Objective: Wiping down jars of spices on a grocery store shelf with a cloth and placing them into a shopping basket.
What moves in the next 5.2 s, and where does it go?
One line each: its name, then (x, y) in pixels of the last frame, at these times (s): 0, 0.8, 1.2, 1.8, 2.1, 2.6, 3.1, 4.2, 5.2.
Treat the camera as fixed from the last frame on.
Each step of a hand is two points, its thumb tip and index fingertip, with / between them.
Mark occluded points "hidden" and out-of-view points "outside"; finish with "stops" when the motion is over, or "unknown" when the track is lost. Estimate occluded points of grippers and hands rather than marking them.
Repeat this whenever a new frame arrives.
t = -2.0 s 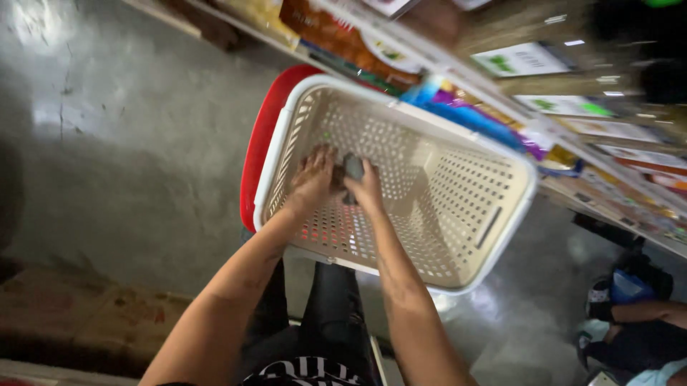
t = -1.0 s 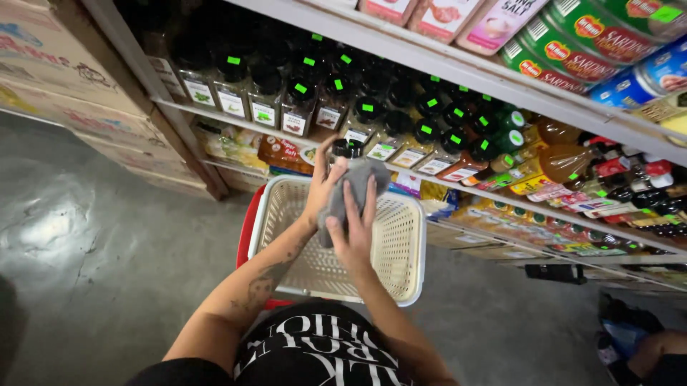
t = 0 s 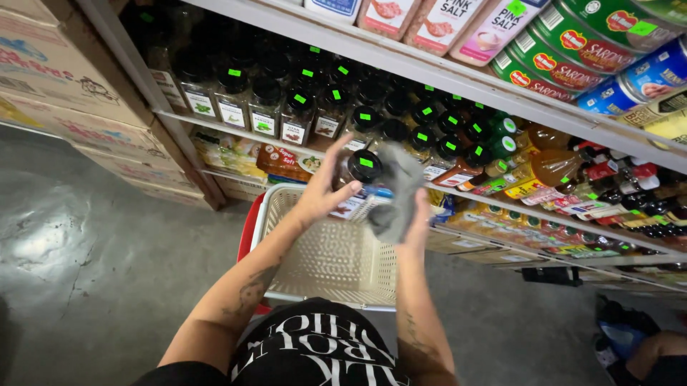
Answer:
gray cloth: (397, 195) (378, 184) (370, 193) (365, 196) (361, 196) (352, 195) (359, 207) (378, 186) (353, 202)
jar of cinnamon sticks: (354, 182) (361, 184) (353, 169) (353, 182) (346, 175) (350, 165) (342, 160) (346, 170) (357, 155)
left hand: (361, 188)/(348, 136) (359, 176)/(352, 156) (334, 148)/(340, 132) (354, 164)/(349, 151) (337, 149)/(349, 149) (344, 160)/(337, 148) (314, 140)/(333, 135) (310, 152)/(347, 152) (348, 148)/(347, 133)
right hand: (414, 195)/(397, 169) (393, 159)/(380, 145) (385, 165)/(371, 148) (380, 158)/(376, 143) (376, 168)/(364, 153) (375, 165)/(381, 143) (370, 174)/(357, 170) (396, 169)/(381, 159) (370, 181)/(376, 166)

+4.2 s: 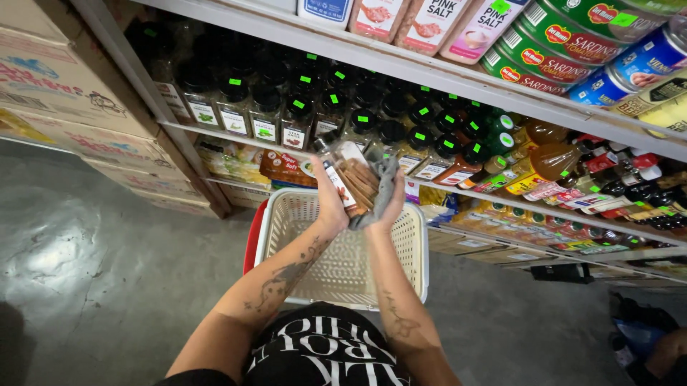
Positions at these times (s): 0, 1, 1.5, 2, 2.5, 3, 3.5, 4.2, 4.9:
gray cloth: (381, 191) (356, 207) (354, 182) (360, 210) (369, 216) (367, 230) (386, 206) (371, 203) (390, 204)
jar of cinnamon sticks: (349, 176) (360, 160) (351, 164) (353, 166) (357, 179) (363, 184) (364, 192) (365, 185) (361, 180)
left hand: (313, 159)/(350, 158) (351, 154)/(349, 139) (350, 154)/(350, 150) (344, 151)/(340, 136) (349, 154)/(355, 142) (344, 142)/(358, 139) (346, 164)/(360, 162) (360, 159)/(360, 154) (321, 149)/(357, 155)
right hand: (399, 174)/(384, 165) (373, 187)/(379, 172) (351, 177)/(370, 151) (384, 178)/(367, 170) (382, 180)/(378, 168) (385, 192)/(372, 185) (393, 166)/(368, 161) (386, 166)/(384, 150) (381, 172)/(371, 177)

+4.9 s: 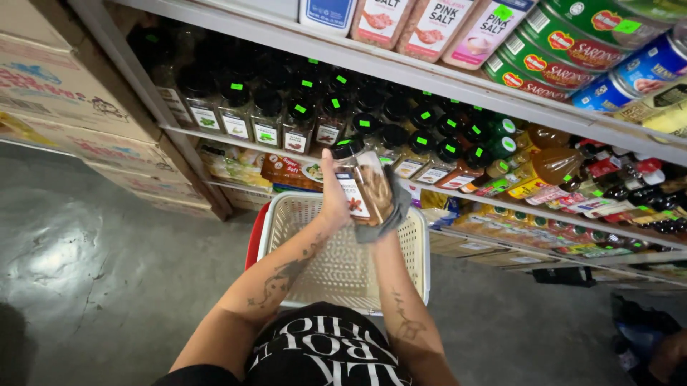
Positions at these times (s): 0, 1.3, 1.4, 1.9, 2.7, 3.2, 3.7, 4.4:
gray cloth: (391, 209) (323, 199) (324, 198) (326, 196) (326, 204) (324, 206) (324, 206) (352, 187)
jar of cinnamon sticks: (363, 184) (309, 155) (310, 153) (315, 148) (322, 134) stops
left hand: (324, 153)/(359, 160) (313, 178)/(306, 155) (314, 176)/(306, 154) (317, 166)/(307, 151) (312, 172)/(311, 155) (313, 172)/(312, 155) (312, 173)/(313, 154) (345, 158)/(355, 126)
right hand: (383, 177)/(372, 182) (327, 173)/(343, 146) (325, 173)/(345, 144) (329, 170)/(341, 166) (323, 184)/(342, 159) (324, 187)/(339, 160) (326, 185)/(340, 159) (356, 158)/(371, 127)

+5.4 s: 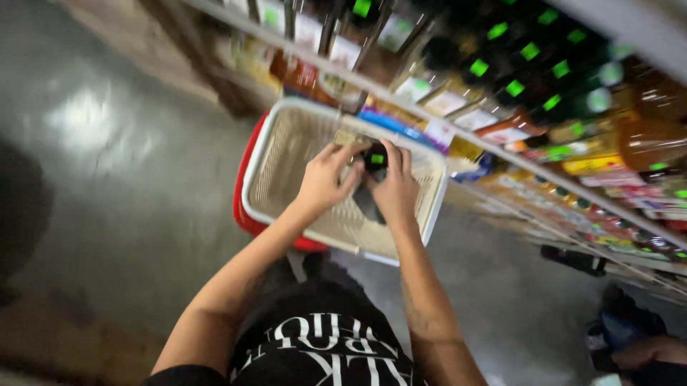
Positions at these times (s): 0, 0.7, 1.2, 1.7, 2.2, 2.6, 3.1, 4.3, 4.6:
gray cloth: (367, 202) (332, 234) (343, 207) (376, 127) (368, 132) (429, 153) (345, 234) (443, 209) (430, 205)
basil jar with green sticker: (363, 157) (323, 209) (296, 195) stops
basil jar with black lid: (399, 27) (399, 27) (399, 27) (424, 18) (441, 19) (402, 136) (329, 204) (338, 205) (338, 205)
left hand: (360, 167)/(365, 145) (328, 210)/(322, 205) (342, 173)/(345, 165) (427, 18)/outside (433, 35)/outside (402, 157)/(408, 100) (332, 214)/(337, 192) (436, 149)/(447, 133) outside
right hand: (362, 169)/(384, 141) (331, 209)/(335, 202) (351, 185)/(352, 182) (377, 73)/(395, 45) (373, 88)/(405, 59) (414, 148)/(431, 132) (344, 208)/(350, 198) (459, 172)/(481, 153) outside

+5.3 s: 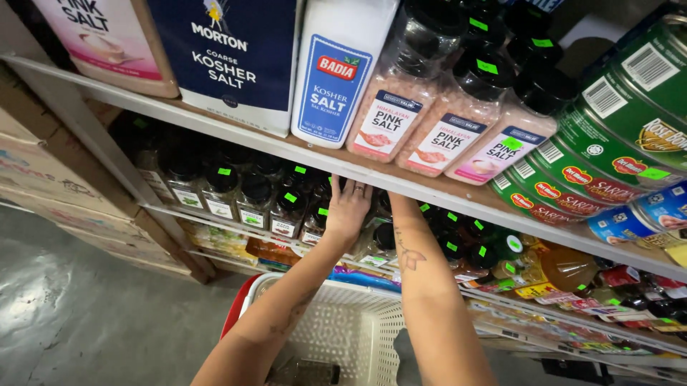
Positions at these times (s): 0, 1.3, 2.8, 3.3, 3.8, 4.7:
gray cloth: (406, 356) (406, 356) (354, 294) (325, 250) (330, 300) (321, 372)
basil jar with green sticker: (276, 369) (276, 369) (276, 369) (276, 369) (276, 369) (302, 368)
dried herb jar with black lid: hidden (370, 381) (358, 371) stops
left hand: (361, 199)/(367, 176) outside/(343, 372) (338, 269)/(344, 252) (322, 267)/(315, 251) (330, 313)/(332, 306) (303, 363)/(288, 351)
right hand: (386, 139)/(399, 123) outside/(364, 370) (363, 283)/(369, 273) (342, 240)/(347, 224) (339, 305)/(340, 286) (318, 349)/(315, 345)

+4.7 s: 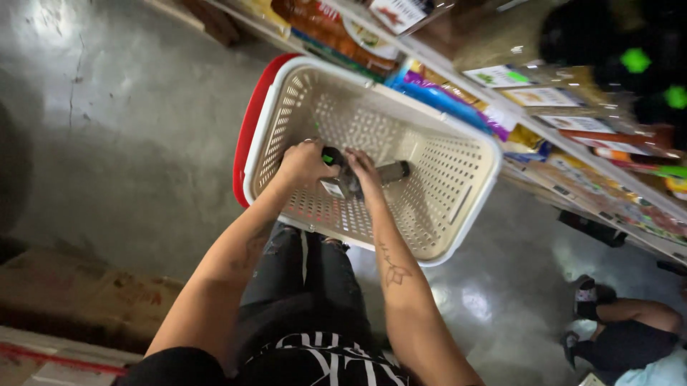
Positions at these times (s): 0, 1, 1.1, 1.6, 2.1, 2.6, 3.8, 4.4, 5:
gray cloth: (353, 180) (442, 144) (452, 154) (472, 159) (525, 161) (514, 164) (457, 168) (469, 139) (442, 164)
basil jar with green sticker: (333, 172) (423, 194) (433, 201) (494, 196) (523, 214) (520, 199) (517, 150) (492, 163) (493, 172)
left hand: (337, 170)/(320, 152) (409, 199)/(430, 135) (415, 210)/(438, 145) (499, 158)/(480, 98) (514, 144)/(501, 117) (495, 141)/(488, 90) (498, 83)/(513, 80) (478, 105)/(469, 101) (472, 114)/(459, 73)
right hand: (353, 156)/(350, 149) (449, 159)/(457, 143) (494, 144)/(476, 134) (535, 172)/(550, 150) (515, 201)/(566, 180) (573, 220)/(624, 151) (531, 178)/(507, 132) (560, 148)/(544, 105) (534, 185)/(530, 130)

